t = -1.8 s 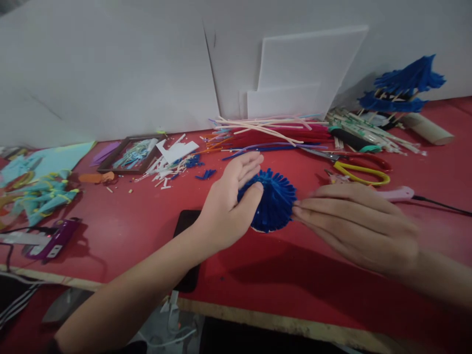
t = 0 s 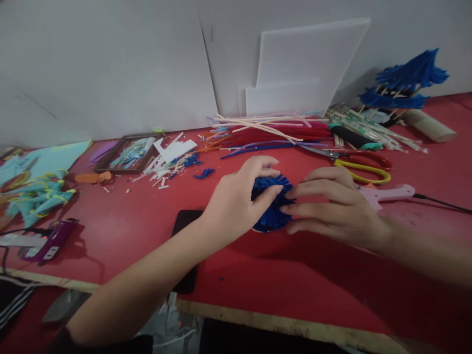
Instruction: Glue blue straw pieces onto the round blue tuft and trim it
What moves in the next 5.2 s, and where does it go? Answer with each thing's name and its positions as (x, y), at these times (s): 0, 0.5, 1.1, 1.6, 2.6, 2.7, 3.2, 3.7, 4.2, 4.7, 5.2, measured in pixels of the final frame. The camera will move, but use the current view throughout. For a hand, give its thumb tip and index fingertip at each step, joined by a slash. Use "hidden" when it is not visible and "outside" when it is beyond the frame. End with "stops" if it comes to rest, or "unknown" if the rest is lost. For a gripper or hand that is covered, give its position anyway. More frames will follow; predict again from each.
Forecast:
round blue tuft: (271, 202) (268, 203) (267, 203) (267, 203) (265, 204) (265, 204) (264, 203) (265, 204) (263, 200) stops
left hand: (275, 187)/(278, 168) (276, 189)/(281, 168) (275, 189)/(282, 170) (275, 189)/(281, 165) (273, 192)/(284, 169) (273, 192)/(284, 168) (271, 193)/(283, 167) (274, 193)/(282, 165) (263, 164)/(273, 163) (233, 172)/(233, 163) (264, 233)/(244, 176)
right hand: (288, 219)/(283, 211) (285, 214)/(281, 215) (282, 209)/(272, 214) (292, 233)/(280, 204) (285, 213)/(284, 218) (286, 213)/(283, 222) (285, 216)/(278, 219) (283, 209)/(281, 215) (289, 215)/(287, 207) (313, 194)/(305, 195) (271, 226)/(276, 184)

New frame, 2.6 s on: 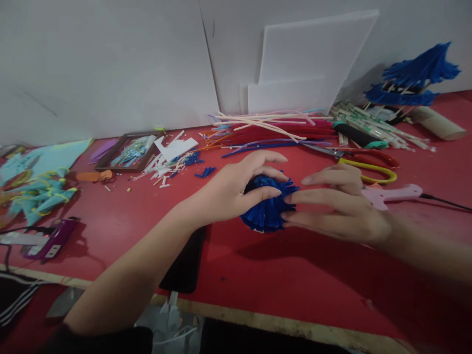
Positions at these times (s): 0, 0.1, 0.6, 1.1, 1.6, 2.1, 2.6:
left hand: (276, 192)/(288, 168) (276, 192)/(288, 168) (274, 193)/(286, 166) (277, 193)/(286, 164) (266, 164)/(276, 162) (235, 171)/(235, 162) (266, 233)/(246, 175)
right hand: (288, 213)/(287, 218) (288, 213)/(286, 222) (288, 216)/(281, 219) (286, 209)/(283, 215) (292, 215)/(290, 207) (317, 194)/(309, 194) (273, 226)/(279, 183)

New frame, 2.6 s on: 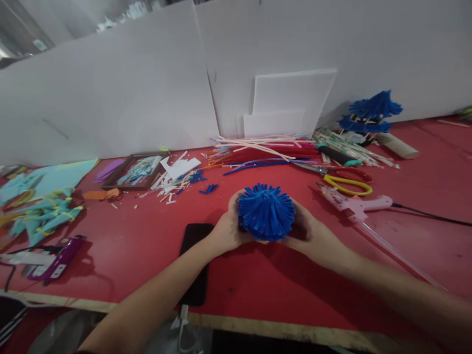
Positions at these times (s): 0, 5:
round blue tuft: (265, 211) (243, 181)
left hand: (269, 243)/(248, 190) (271, 201)/(256, 192)

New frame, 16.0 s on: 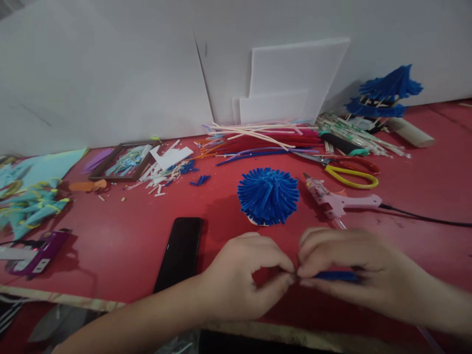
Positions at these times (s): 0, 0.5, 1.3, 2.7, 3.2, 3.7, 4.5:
short blue straw piece: (330, 276) (298, 287) (302, 272) hidden hidden hidden hidden
left hand: (292, 275)/(293, 286) (278, 275)/(284, 285) (269, 255)/(274, 266) (273, 199)/(274, 163) (270, 184)/(269, 166) (277, 175)/(270, 165) (270, 179)/(269, 169)
right hand: (302, 283)/(300, 287) (318, 300)/(304, 308) (346, 276)/(318, 279) (306, 207)/(302, 213) (303, 211)/(294, 216) (300, 208)/(291, 214) (298, 211)/(294, 215)

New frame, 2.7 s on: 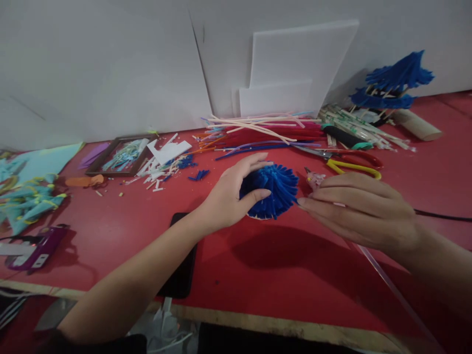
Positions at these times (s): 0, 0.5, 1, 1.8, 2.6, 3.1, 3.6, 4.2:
left hand: (273, 194)/(274, 157) (270, 178)/(269, 160) (277, 169)/(270, 159) (270, 174)/(269, 163) (275, 177)/(272, 166) (284, 175)/(277, 163) (205, 136)/(202, 182) (220, 297)/(219, 276)
right hand: (306, 202)/(302, 208) (303, 206)/(294, 211) (300, 204)/(290, 209) (298, 206)/(294, 210) (292, 199)/(289, 206) (295, 204)/(289, 206) (320, 192)/(313, 188) (330, 186)/(325, 185)

